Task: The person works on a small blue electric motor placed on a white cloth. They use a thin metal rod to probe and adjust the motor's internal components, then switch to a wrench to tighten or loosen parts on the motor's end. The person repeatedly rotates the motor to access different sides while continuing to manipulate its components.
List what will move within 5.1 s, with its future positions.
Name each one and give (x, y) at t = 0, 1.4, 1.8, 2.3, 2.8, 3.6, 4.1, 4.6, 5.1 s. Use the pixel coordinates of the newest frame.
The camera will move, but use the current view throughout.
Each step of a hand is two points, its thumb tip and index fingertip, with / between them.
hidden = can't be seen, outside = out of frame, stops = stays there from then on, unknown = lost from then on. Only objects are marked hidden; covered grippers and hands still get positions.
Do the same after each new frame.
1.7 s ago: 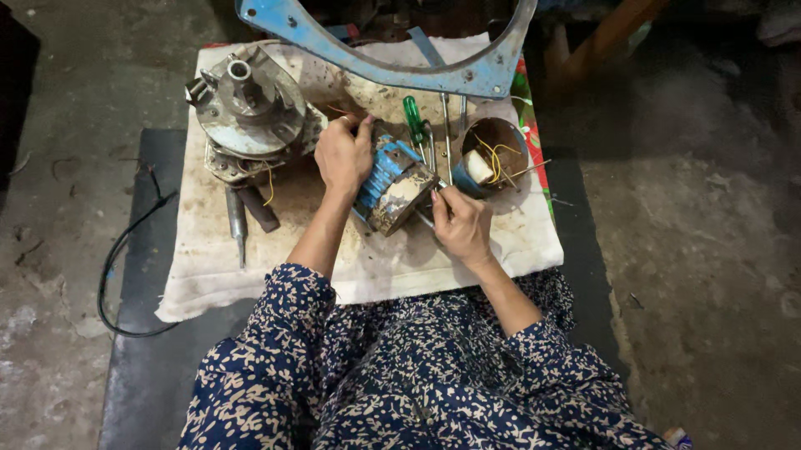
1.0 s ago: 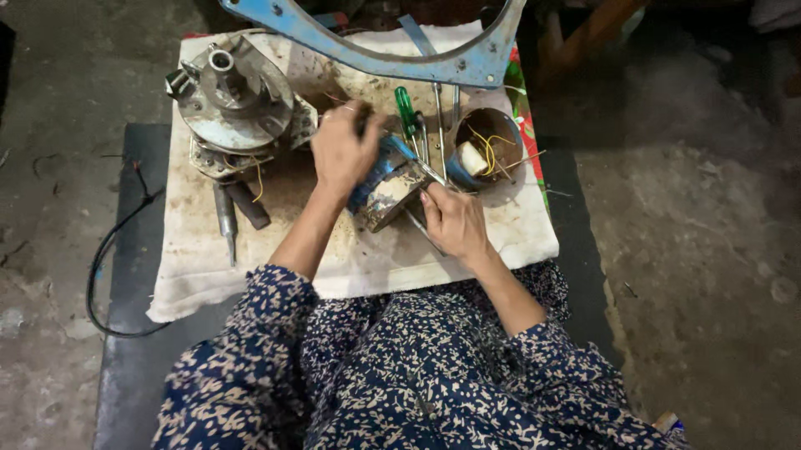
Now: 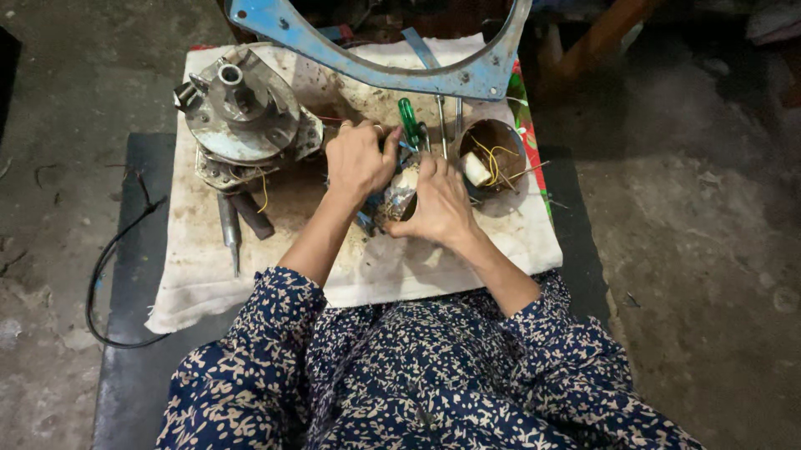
right hand: (391, 227)/(429, 154) (389, 236)/(413, 152) (393, 225)/(433, 161) (395, 226)/(431, 162) (392, 229)/(434, 173) (431, 207)/(438, 181) (437, 196)/(439, 193) (438, 192)/(439, 192) (431, 203)/(436, 154)

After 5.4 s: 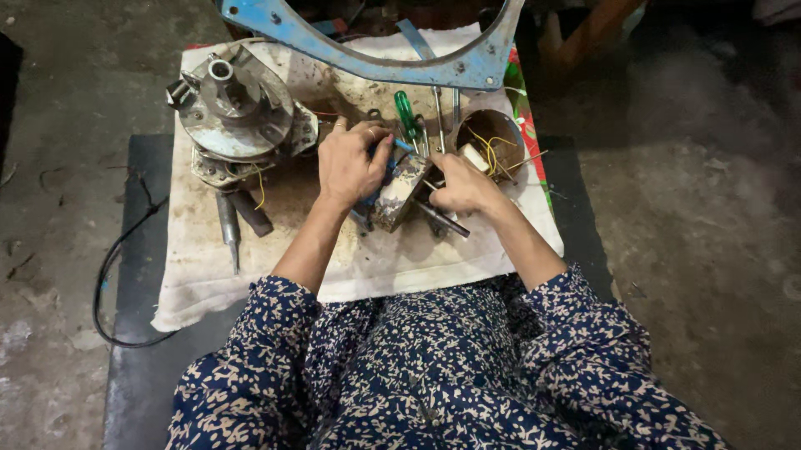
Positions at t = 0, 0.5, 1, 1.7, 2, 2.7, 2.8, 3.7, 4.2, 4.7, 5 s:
thin metal rod: (432, 188) (429, 184) (429, 180) (421, 216) (429, 217) (434, 220) (434, 219) (419, 200) (420, 189) stops
left hand: (390, 139)/(388, 136) (390, 137)/(388, 134) (392, 131)/(390, 126) (400, 179)/(380, 131) (405, 165)/(365, 125) (396, 143)/(360, 130) (395, 142)/(359, 130) (392, 141)/(358, 128) (384, 137)/(349, 124) stops
right hand: (438, 198)/(434, 173) (435, 195)/(430, 171) (429, 195)/(428, 166) (406, 215)/(424, 162) (412, 220)/(411, 189) (420, 216)/(417, 197) (420, 215)/(416, 196) (427, 204)/(426, 212) (425, 189)/(427, 205) (422, 194)/(432, 203) (421, 181)/(421, 201)

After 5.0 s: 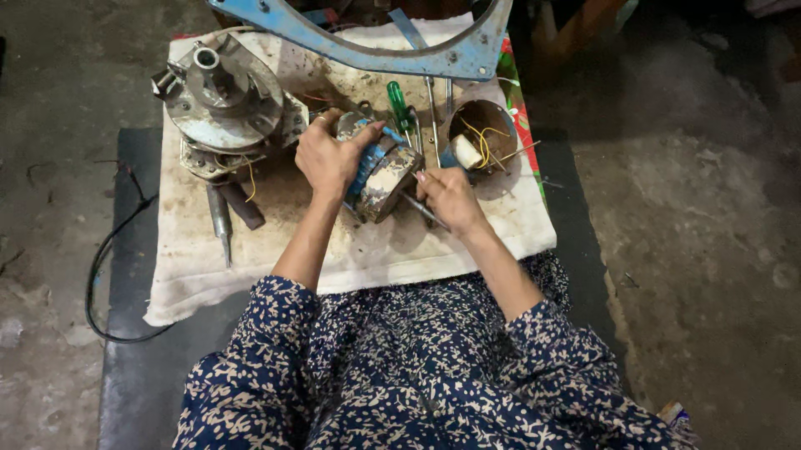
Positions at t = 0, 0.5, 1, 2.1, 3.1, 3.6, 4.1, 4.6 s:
thin metal rod: (418, 177) (436, 190) (423, 195) (440, 194) (440, 194) (440, 194) (440, 194) (435, 186)
silver socket wrench: hidden hidden (410, 162) (499, 228) (493, 171) (469, 166) (474, 163) (487, 158)
left hand: (379, 126)/(340, 116) (411, 210)/(385, 122) (406, 221)/(358, 145) (426, 171)/(363, 108) (381, 197)/(388, 121) (384, 197)/(388, 122) (375, 192)/(386, 123) (376, 214)/(394, 133)
right hand: (418, 174)/(418, 193) (444, 187)/(446, 181) (441, 194)/(454, 196) (522, 255)/(521, 265) (469, 185)/(482, 166) (464, 184)/(474, 166) (459, 180)/(467, 167) (478, 181)/(490, 154)

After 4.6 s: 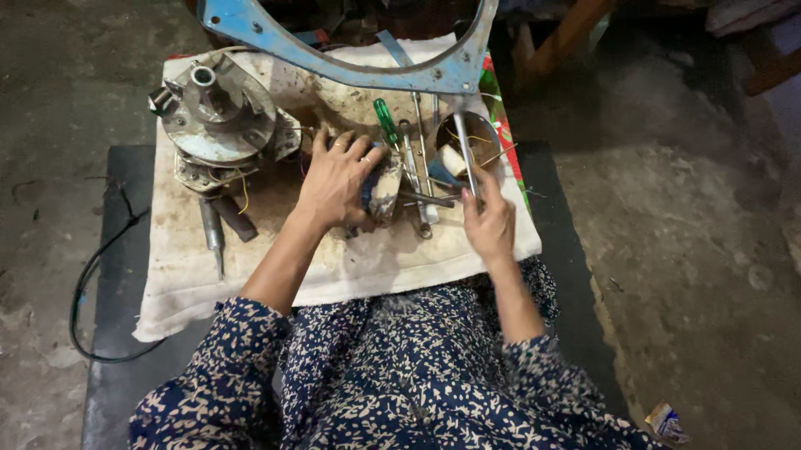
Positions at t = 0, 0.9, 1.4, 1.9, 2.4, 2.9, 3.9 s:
thin metal rod: (421, 196) (412, 183) (408, 175) (411, 180) (406, 180) (403, 197) (422, 199)
left hand: (366, 226)/(381, 148) (400, 222)/(378, 142) (400, 205)/(386, 156) (366, 145)/(363, 132) (388, 150)/(369, 138) (388, 162)/(377, 146) (387, 157)/(372, 134)
right hand: (463, 192)/(474, 166) (415, 185)/(419, 184) (414, 180)/(412, 177) (411, 181)/(419, 185) (417, 186)/(415, 182) (409, 201)/(402, 216) (428, 187)/(427, 176)

